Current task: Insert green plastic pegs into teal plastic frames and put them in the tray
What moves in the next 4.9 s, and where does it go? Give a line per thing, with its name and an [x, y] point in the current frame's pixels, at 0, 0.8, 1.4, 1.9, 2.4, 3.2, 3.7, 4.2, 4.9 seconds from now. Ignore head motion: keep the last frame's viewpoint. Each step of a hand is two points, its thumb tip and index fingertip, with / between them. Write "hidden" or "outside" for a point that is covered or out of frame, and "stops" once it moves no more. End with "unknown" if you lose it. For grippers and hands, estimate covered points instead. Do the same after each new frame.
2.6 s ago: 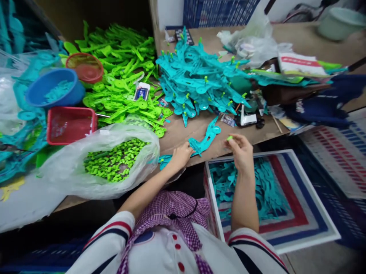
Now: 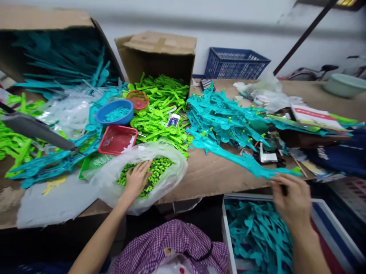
left hand: [148, 172]/[151, 161] [167, 213]/[177, 211] [209, 196]/[215, 185] [209, 194]/[214, 184] [258, 224]/[256, 212] [257, 214]/[249, 207] [252, 213]/[245, 205] [259, 224]/[253, 221] unknown
right hand: [271, 184]/[275, 175] [217, 178]/[213, 172] [224, 262]/[236, 263] [223, 261]/[233, 260] [263, 256]/[253, 251] unknown

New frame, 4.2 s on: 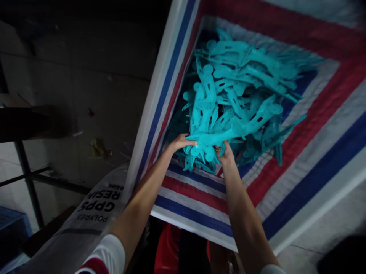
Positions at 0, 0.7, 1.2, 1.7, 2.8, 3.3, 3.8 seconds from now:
bunch of teal plastic frames: [214, 126] [215, 128] [215, 130] [218, 126] [209, 230] hidden hidden
right hand: [224, 138]/[219, 142] [235, 149]/[238, 149] [243, 136]/[230, 134] [218, 134]/[225, 130] [228, 242]/[232, 205] outside unknown

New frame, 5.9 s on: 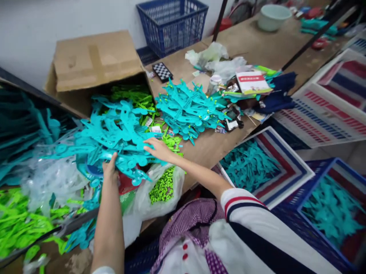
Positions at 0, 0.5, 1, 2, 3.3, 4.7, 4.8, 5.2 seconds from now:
bunch of teal plastic frames: [114, 139] [121, 139] [135, 141] stops
long teal plastic frame: hidden hidden hidden hidden hidden hidden [190, 188] [231, 204]
left hand: [119, 153]/[114, 152] [113, 152]/[118, 155] [216, 162]/[213, 153] [192, 211]/[189, 203] [134, 159]/[118, 166] unknown
right hand: [146, 149]/[144, 145] [190, 177]/[186, 174] [237, 185]/[233, 182] [211, 174]/[206, 172] [195, 172]/[193, 169] [195, 201]/[192, 197] [204, 203]/[203, 188] [242, 183]/[244, 185]

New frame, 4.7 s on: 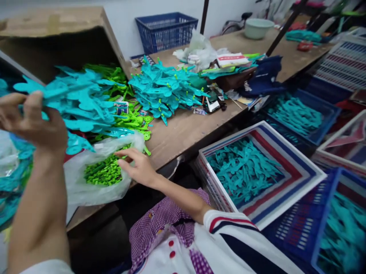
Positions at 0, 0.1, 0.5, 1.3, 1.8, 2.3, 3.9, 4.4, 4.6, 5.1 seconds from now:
long teal plastic frame: hidden [94, 128] [154, 149] [176, 139] [161, 149] stops
handful of green pegs: hidden hidden hidden hidden hidden [82, 166] hidden [137, 165] [144, 187] [146, 194]
right hand: [120, 166]/[117, 159] [123, 161]/[131, 142] [193, 141]/[200, 149] [197, 133]/[200, 132] [156, 166]/[160, 162] [85, 174]/[91, 164] unknown

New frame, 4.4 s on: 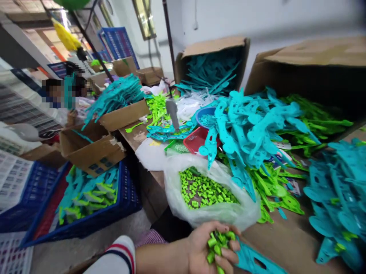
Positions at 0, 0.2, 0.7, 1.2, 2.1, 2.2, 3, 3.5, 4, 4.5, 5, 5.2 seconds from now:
long teal plastic frame: [266, 265] [266, 265] [266, 265] [266, 265] [266, 265] [266, 265] outside outside outside outside outside outside
handful of green pegs: [220, 246] [194, 271] [185, 257] [179, 246] [203, 248] [201, 250] [201, 237] [205, 239] [206, 243] [205, 240] [202, 237] [194, 242]
small green peg: hidden hidden hidden hidden outside outside [235, 255] [232, 255] [230, 255] [229, 255] [228, 254] hidden
left hand: [226, 234]/[234, 234] [203, 251]/[211, 250] [190, 242]/[195, 241] [185, 232]/[189, 230] [213, 244]/[215, 239] [209, 247]/[212, 242] [212, 246]/[216, 235] [210, 245]/[216, 240] [211, 250]/[217, 243] [210, 250]/[216, 242] [208, 246]/[215, 240] [203, 237]/[207, 229]

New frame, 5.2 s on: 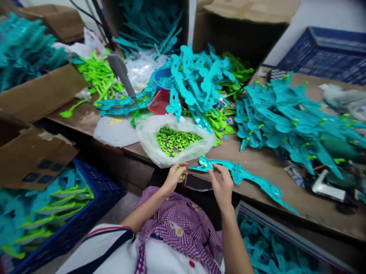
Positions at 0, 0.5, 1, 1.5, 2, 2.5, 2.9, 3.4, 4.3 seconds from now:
long teal plastic frame: [237, 173] [238, 172] [238, 172] [238, 172] [237, 170] [236, 171] [236, 172] [235, 172] [263, 183]
handful of green pegs: [181, 174] [182, 184] [212, 178] [239, 174] [234, 161] [231, 163] [231, 163] [231, 164] [217, 167]
small green peg: hidden hidden [225, 174] [269, 191] [294, 195] [290, 194] [289, 199] hidden hidden
left hand: [187, 167]/[187, 164] [188, 175]/[186, 178] [217, 169]/[222, 171] [254, 169]/[250, 168] [238, 162]/[241, 161] [235, 164]/[237, 162] [235, 163]/[237, 162] [234, 163]/[237, 162] [229, 170]/[229, 171]
right hand: [209, 169]/[210, 164] [190, 181]/[186, 178] [226, 177]/[223, 170] [272, 194]/[269, 189] [295, 197]/[290, 192] [295, 197]/[289, 192] [292, 201]/[285, 195] [285, 202]/[277, 195] [299, 221]/[308, 214]

